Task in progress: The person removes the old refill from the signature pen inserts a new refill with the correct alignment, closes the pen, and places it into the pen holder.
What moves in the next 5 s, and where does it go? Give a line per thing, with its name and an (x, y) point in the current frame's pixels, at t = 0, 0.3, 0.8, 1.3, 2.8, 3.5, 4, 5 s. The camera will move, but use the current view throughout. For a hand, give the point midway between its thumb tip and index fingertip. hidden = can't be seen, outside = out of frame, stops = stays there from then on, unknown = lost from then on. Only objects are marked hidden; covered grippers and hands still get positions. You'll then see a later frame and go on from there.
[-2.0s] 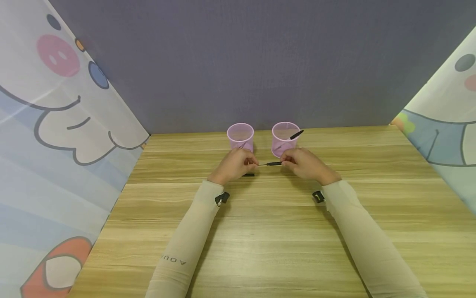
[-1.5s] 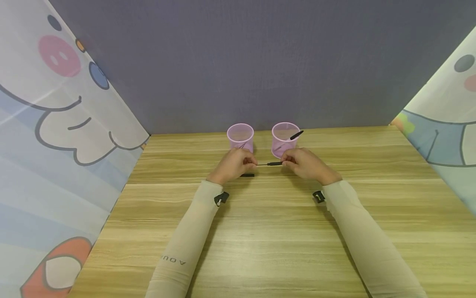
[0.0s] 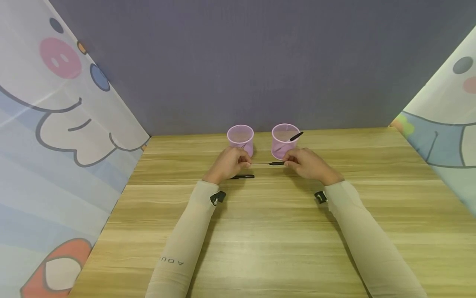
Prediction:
thin pen refill: (261, 164) (260, 163) (260, 163) (259, 163) (255, 162) (253, 164) (250, 167) (246, 167)
left hand: (250, 165) (249, 165) (247, 165) (246, 165) (242, 164) (240, 165) (236, 168) (233, 170)

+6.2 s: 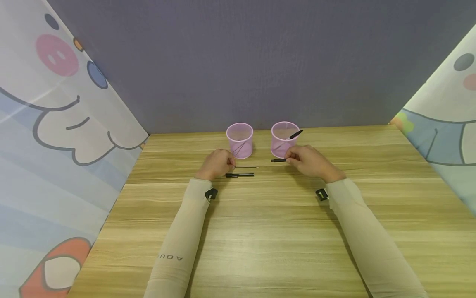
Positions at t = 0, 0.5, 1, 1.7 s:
left hand: (232, 168) (231, 159) (229, 145) (240, 133)

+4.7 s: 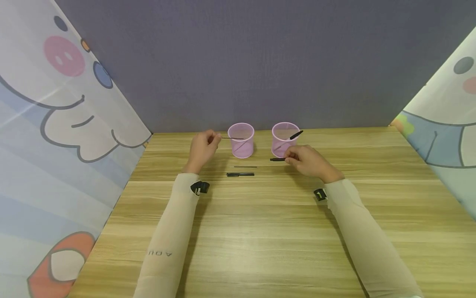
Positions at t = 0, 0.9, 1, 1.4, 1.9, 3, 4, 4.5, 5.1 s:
thin pen refill: (233, 138) (243, 152) (244, 154) (247, 158) (248, 157) (249, 158) stops
left hand: (217, 138) (228, 156) (229, 157) (231, 160) (230, 159) (232, 160) stops

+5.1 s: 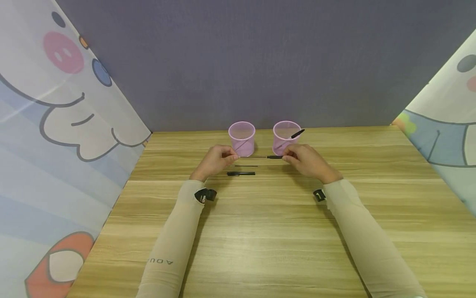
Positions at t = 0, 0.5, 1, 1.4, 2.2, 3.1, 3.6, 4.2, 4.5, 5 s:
left hand: (235, 159) (237, 159) (238, 159) (239, 158) (240, 160) (242, 161) (244, 161) (245, 162) stops

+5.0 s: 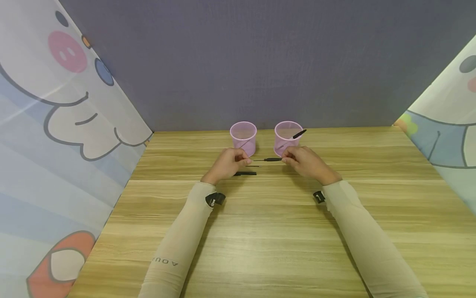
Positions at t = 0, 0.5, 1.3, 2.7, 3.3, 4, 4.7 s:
left hand: (249, 164) (251, 164) (252, 165) (239, 171) (236, 176) (237, 174) (236, 170)

